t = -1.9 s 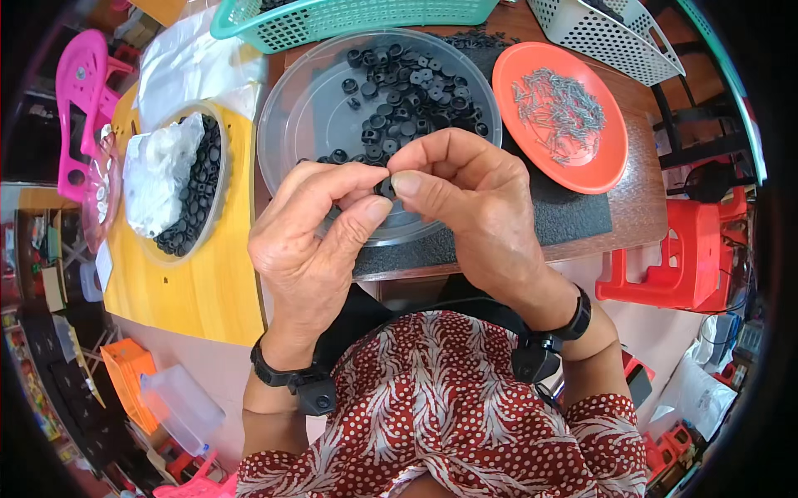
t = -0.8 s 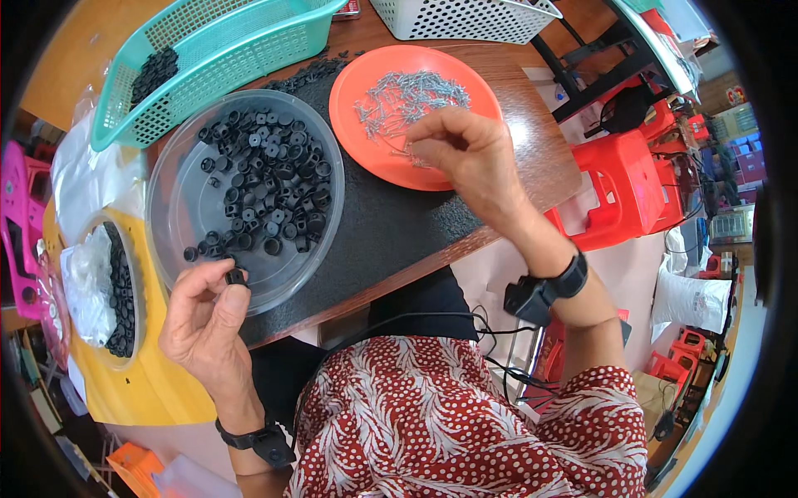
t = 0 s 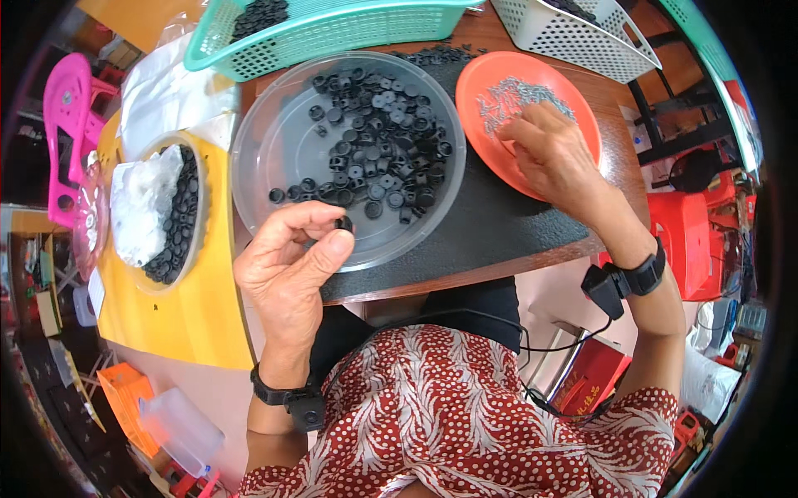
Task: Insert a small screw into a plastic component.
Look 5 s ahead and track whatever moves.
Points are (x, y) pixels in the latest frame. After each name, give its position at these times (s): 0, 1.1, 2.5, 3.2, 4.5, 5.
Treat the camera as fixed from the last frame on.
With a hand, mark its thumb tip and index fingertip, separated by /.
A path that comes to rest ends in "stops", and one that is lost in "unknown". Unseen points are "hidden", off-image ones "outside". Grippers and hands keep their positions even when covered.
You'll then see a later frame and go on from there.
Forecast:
black plastic plunger cap: (344, 224) (343, 228) (347, 271) (303, 252) (330, 241) (341, 243)
small metal spring: hidden hidden (357, 269) (313, 248) (342, 237) (357, 238)
round black plastic housing: (374, 209) (374, 209) (374, 209) (364, 210) (366, 227) (368, 228)
left hand: (347, 235)/(330, 212) (335, 243)/(333, 211) (346, 284)/(331, 253) (303, 265)/(288, 238) (329, 255)/(312, 225) (350, 259)/(326, 228)
right hand: (525, 147)/(517, 139) (471, 151)/(467, 138) (380, 275)/(367, 251) (386, 213)/(380, 208) (379, 244)/(364, 205) (382, 240)/(364, 204)

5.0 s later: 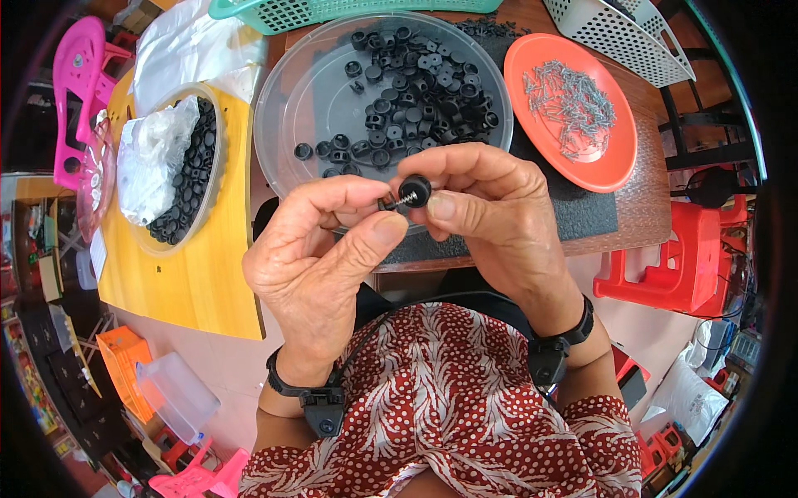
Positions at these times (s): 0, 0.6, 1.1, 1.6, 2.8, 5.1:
round black plastic housing: (415, 190) (399, 193) stops
right hand: (428, 205)/(412, 164) (417, 207)/(402, 171) (413, 209)/(398, 173) (420, 203)/(401, 173) (425, 199)/(410, 179) (422, 194)/(410, 177)

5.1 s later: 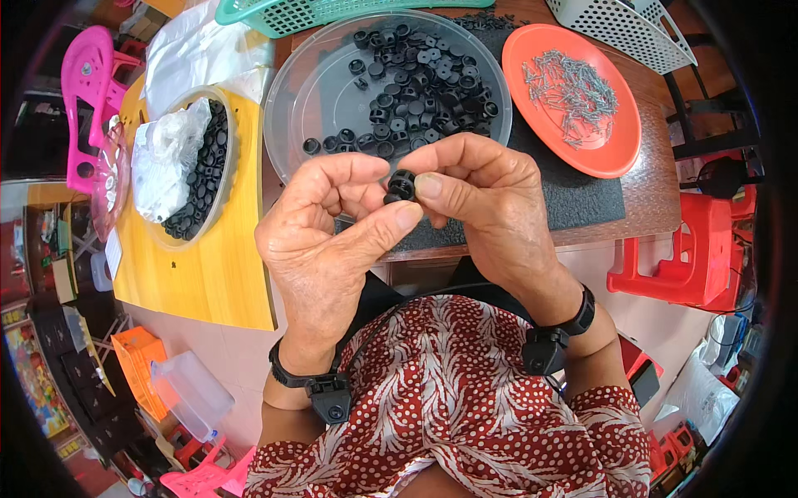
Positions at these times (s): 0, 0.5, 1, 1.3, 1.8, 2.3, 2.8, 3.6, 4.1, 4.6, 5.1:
black plastic plunger cap: (393, 198) (392, 201) (393, 204) (396, 208) (403, 211) (403, 209) (425, 176) hidden hidden hidden hidden
round black plastic housing: (401, 186) (398, 189) (398, 192) (400, 196) (405, 200) (404, 201) (429, 172) hidden hidden hidden hidden
left hand: (410, 208)/(378, 170) (408, 212)/(382, 171) (409, 215)/(383, 170) (412, 220)/(388, 174) (422, 220)/(393, 193) (424, 215)/(379, 205) (418, 219)/(397, 172) (334, 144)/(338, 118) (370, 141)/(373, 125) (377, 139)/(373, 127) (380, 162)/(379, 133)
right hand: (423, 181)/(412, 165) (416, 188)/(407, 172) (418, 190)/(409, 173) (420, 194)/(412, 179) (425, 198)/(416, 186) (423, 205)/(420, 192) (460, 158)/(458, 149) outside (619, 27)/(612, 11) (600, 58)/(595, 41) (492, 139)/(491, 117)

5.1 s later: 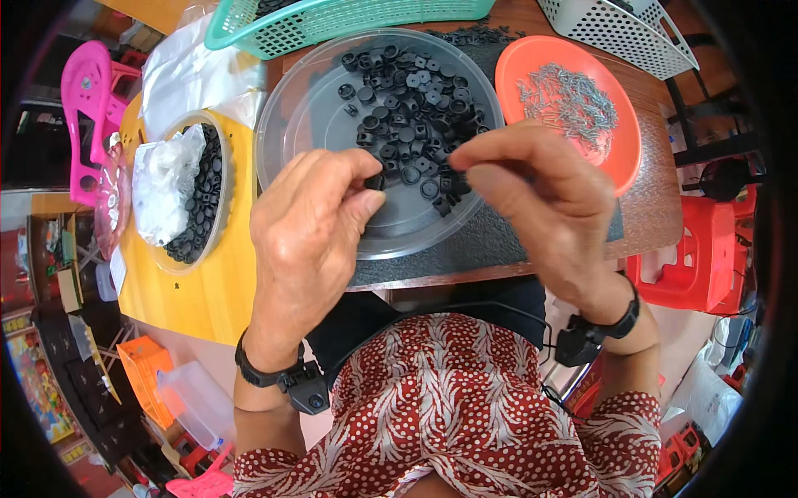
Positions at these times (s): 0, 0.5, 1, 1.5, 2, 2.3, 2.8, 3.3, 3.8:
black plastic plunger cap: (374, 182) (400, 212) (401, 231) (381, 224) (381, 226) (380, 227) (386, 227) (387, 226) (400, 178)
left hand: (366, 199)/(362, 173) (396, 237)/(386, 199) (402, 244)/(390, 214) (380, 237)/(360, 207) unknown
right hand: (481, 174)/(479, 151) (418, 213)/(418, 191) (419, 231)/(423, 211) (563, 138)/(563, 133) (553, 131)/(550, 127) (563, 133)/(560, 124) (550, 141)/(551, 136) (563, 131)/(555, 116) (482, 136)/(468, 114)

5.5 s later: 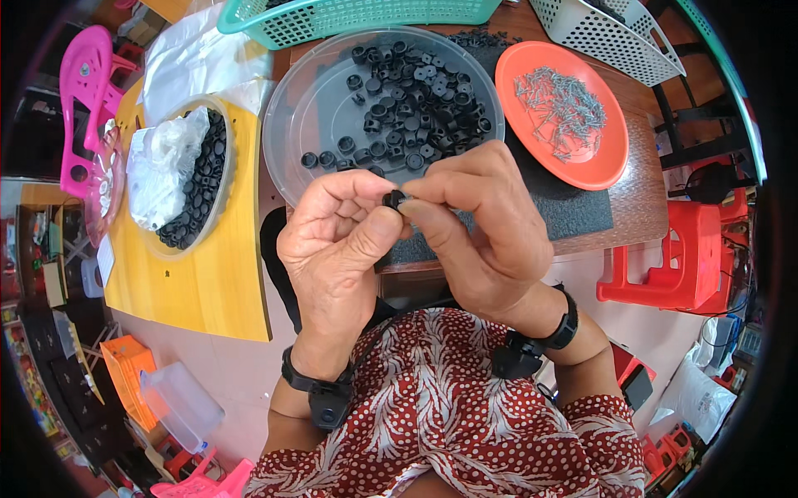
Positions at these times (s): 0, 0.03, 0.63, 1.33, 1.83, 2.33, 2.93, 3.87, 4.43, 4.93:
black plastic plunger cap: (393, 199) (393, 199) (372, 224) (333, 209) (340, 189) (357, 196) (365, 201) (370, 204) (378, 208) (381, 208)
small metal spring: (407, 198) (407, 198) (380, 222) (345, 203) (351, 182) (366, 189) (381, 196) (382, 197) hidden hidden
round black plastic housing: hidden hidden hidden hidden (367, 190) (382, 197) (395, 190) stops
left hand: (390, 211)/(374, 179) (392, 213)/(373, 180) (367, 233)/(355, 208) (328, 219)/(321, 200) (335, 199)/(322, 178) (346, 205)/(334, 180) (371, 214)/(347, 190) (381, 210)/(359, 192) (395, 217)/(366, 180) (396, 218)/(372, 181)
right hand: (421, 203)/(428, 185) (419, 204)/(427, 186) (416, 224)/(409, 199) (391, 154)/(389, 144) (381, 199)/(370, 177) (389, 221)/(386, 183) (410, 199)/(390, 170) (402, 202)/(387, 170) (406, 192)/(399, 169) (412, 196)/(403, 175)

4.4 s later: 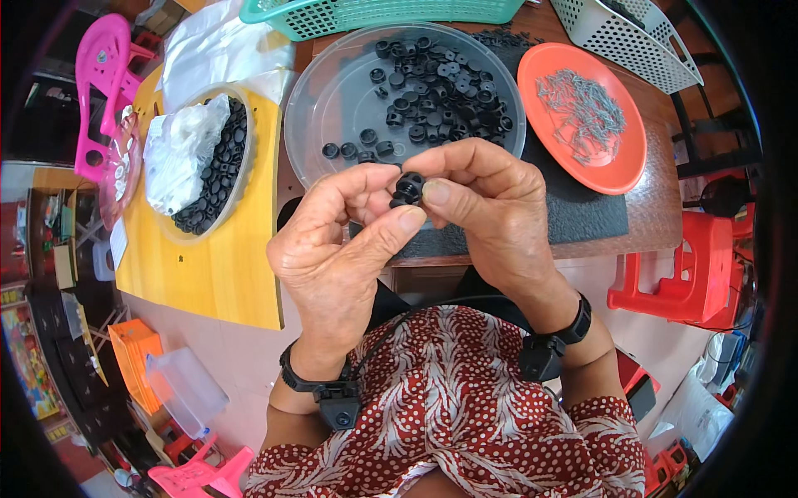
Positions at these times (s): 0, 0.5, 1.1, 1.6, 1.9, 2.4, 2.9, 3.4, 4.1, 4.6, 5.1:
black plastic plunger cap: (398, 202) (401, 202) (408, 208) (413, 211) (415, 212) (415, 224) (425, 235) (426, 228) (426, 219) (429, 223) (425, 241)
round black plastic housing: (410, 188) (413, 187) (415, 195) (415, 198) (415, 202) (416, 217) (426, 218) (428, 209) (427, 205) (432, 209) (426, 232)
left hand: (414, 211)/(387, 174) (415, 212)/(393, 175) (423, 219)/(399, 180) (423, 224)/(404, 172) (428, 220)/(408, 184) (433, 229)/(407, 205) (441, 243)/(413, 199) (439, 239)/(414, 192) (441, 231)/(415, 186) (444, 233)/(418, 194) (444, 249)/(409, 219)
right hand: (425, 187)/(419, 164) (432, 191)/(423, 170) (433, 195)/(427, 181) (434, 199)/(424, 180) (435, 203)/(428, 187) (438, 216)/(431, 200) (447, 219)/(438, 204) (444, 215)/(439, 190) (444, 210)/(442, 192) (447, 214)/(447, 198) (445, 231)/(448, 219)

